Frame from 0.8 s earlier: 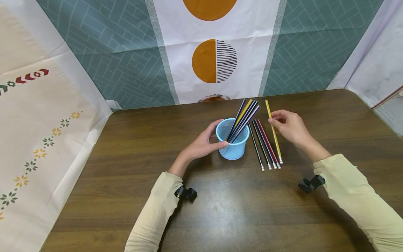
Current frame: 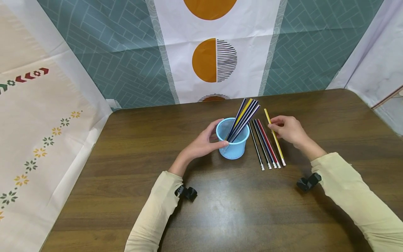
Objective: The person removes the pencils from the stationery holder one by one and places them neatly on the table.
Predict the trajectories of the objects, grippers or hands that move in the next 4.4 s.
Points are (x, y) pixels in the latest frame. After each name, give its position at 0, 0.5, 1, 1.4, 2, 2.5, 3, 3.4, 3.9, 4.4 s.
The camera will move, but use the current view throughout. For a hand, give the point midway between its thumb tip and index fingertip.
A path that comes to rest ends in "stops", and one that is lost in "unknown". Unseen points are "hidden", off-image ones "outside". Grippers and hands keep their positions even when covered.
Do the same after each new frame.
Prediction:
right hand: (269, 125) (267, 129) (266, 131) (267, 131) (266, 131) (266, 130) (267, 130) (267, 129) (265, 125) (258, 124)

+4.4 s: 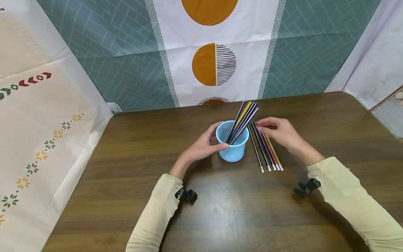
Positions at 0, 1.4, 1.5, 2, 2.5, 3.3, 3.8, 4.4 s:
purple pencil: (244, 126) (244, 127) (244, 127) (245, 126) (245, 125) (247, 121) (249, 115) (251, 108)
right hand: (257, 127) (246, 123) (246, 123) (247, 124) (247, 122) (247, 116) (249, 109) (251, 103)

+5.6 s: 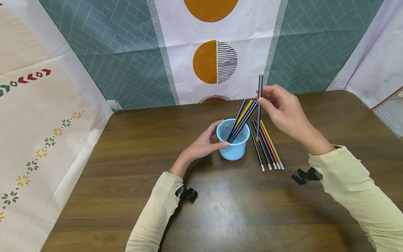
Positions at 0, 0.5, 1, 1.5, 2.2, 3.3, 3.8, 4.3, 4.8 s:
purple pencil: (259, 108) (261, 113) (266, 119) (270, 124) (275, 131) (279, 141) stops
right hand: (257, 97) (258, 101) (262, 106) (266, 108) (268, 114) (269, 126) (270, 129) stops

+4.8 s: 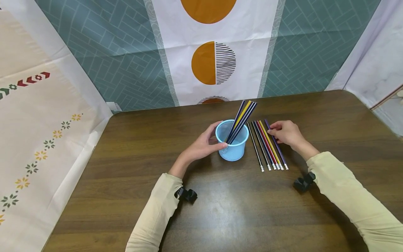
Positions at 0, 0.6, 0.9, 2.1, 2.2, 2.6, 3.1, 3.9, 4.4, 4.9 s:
right hand: (268, 130) (268, 131) (268, 130) (271, 129) (271, 128) (269, 124) (257, 122) (245, 120) stops

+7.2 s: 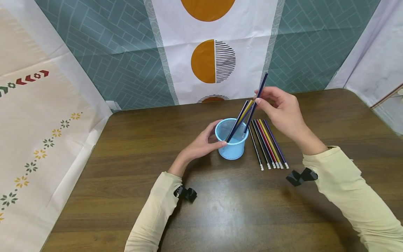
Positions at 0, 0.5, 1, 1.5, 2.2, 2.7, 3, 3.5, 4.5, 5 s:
dark blue striped pencil: (256, 104) (259, 100) (263, 97) (266, 98) (263, 111) (267, 116) (268, 119) (270, 126) (280, 131) (283, 135)
right hand: (254, 97) (259, 92) (264, 89) (266, 90) (261, 101) (263, 104) (264, 106) (264, 110) (272, 116) (275, 120)

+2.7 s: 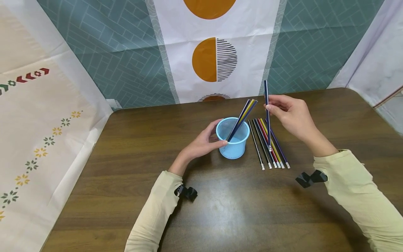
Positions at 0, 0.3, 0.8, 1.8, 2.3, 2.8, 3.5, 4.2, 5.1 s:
dark blue striped pencil: (268, 115) (270, 119) (272, 125) (281, 130) (284, 134) (285, 138) (285, 142) stops
right hand: (265, 103) (266, 105) (266, 109) (274, 115) (277, 119) (277, 124) (276, 128) stops

